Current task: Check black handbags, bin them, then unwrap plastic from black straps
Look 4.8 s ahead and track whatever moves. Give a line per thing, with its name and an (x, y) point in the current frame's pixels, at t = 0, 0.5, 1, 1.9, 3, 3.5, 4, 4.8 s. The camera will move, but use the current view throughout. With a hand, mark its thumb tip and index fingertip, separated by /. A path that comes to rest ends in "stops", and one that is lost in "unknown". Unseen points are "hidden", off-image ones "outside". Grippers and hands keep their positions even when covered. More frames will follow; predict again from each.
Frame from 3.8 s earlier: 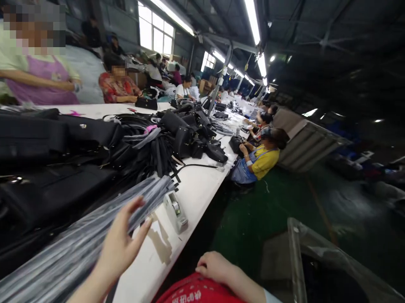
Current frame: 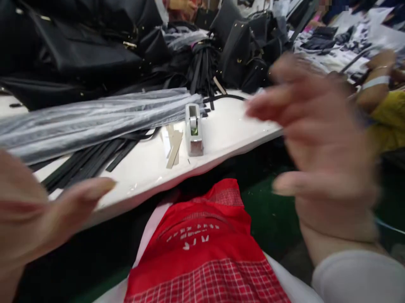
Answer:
grey tape dispenser: (194, 130) (194, 130) (194, 130) (208, 124) (207, 116) (182, 116) stops
plastic-sleeved black strap: hidden hidden hidden hidden hidden (72, 185) (228, 93) (176, 164)

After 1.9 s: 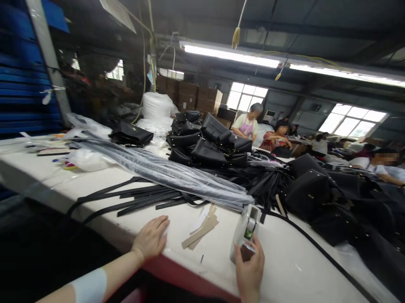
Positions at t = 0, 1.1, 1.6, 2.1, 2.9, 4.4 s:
grey tape dispenser: (246, 234) (246, 229) (240, 226) stops
plastic-sleeved black strap: hidden hidden (142, 203) (264, 226) (192, 250) (194, 235)
left hand: (165, 235)/(171, 223) (191, 185)/(189, 190) (162, 237)/(164, 240) unknown

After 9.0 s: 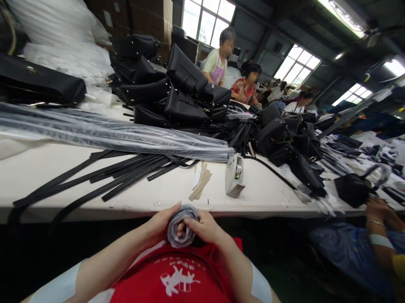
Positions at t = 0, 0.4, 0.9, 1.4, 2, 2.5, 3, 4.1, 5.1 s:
plastic-sleeved black strap: (182, 226) (174, 249) (167, 244) (177, 232) (177, 250) (175, 252) (179, 244) (171, 243) (182, 249)
white and tan paper strip: hidden hidden (196, 188) (202, 187) (203, 189) (217, 191) (205, 204) (191, 216) (187, 230)
left hand: (183, 202)/(182, 224) (180, 231)/(186, 230) (177, 219)/(168, 230) (179, 219)/(173, 228) (186, 226)/(182, 235) (182, 222)/(184, 231) (182, 216)/(188, 226) (176, 219)/(177, 225) (190, 235)/(184, 243)
right hand: (182, 224)/(181, 226) (192, 205)/(192, 199) (188, 204)/(192, 188) (195, 210)/(189, 200) (196, 209)/(196, 197) (225, 192)/(220, 194) (210, 205)/(206, 207) (211, 196)/(205, 200) (193, 217)/(189, 227)

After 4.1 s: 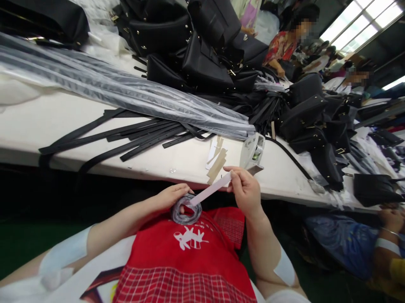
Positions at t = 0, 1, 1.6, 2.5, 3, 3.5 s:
plastic-sleeved black strap: (187, 210) (198, 217) (198, 213) (197, 208) (205, 205) (213, 201)
white and tan paper strip: (210, 190) (203, 201) (197, 197) (203, 201) (209, 198) (215, 194)
left hand: (192, 189)/(192, 194) (207, 207)/(200, 212) (200, 197)/(193, 204) (202, 205)/(200, 195) (207, 205)/(204, 201) unknown
right hand: (234, 174)/(226, 177) (210, 190)/(204, 198) (196, 192)/(198, 196) (205, 203)/(202, 203) (203, 201)/(202, 202) (226, 197)/(221, 190)

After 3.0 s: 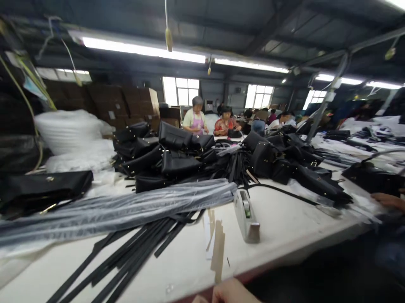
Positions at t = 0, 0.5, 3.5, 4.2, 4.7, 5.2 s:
plastic-sleeved black strap: hidden hidden hidden hidden (327, 224) (255, 273)
white and tan paper strip: outside (219, 296) hidden hidden hidden hidden
right hand: outside (232, 292)/(224, 283) (257, 249)/(257, 251) (236, 281)/(241, 289) (328, 216)/(309, 219) (265, 280)/(253, 264)

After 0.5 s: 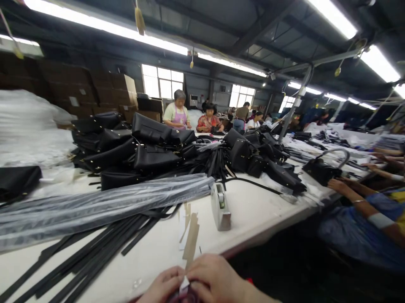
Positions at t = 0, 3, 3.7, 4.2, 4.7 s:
plastic-sleeved black strap: hidden hidden hidden (276, 207) (213, 255)
right hand: (198, 279)/(191, 273) (225, 237)/(226, 239) (204, 269)/(208, 276) (276, 200)/(264, 204) (221, 260)/(212, 247)

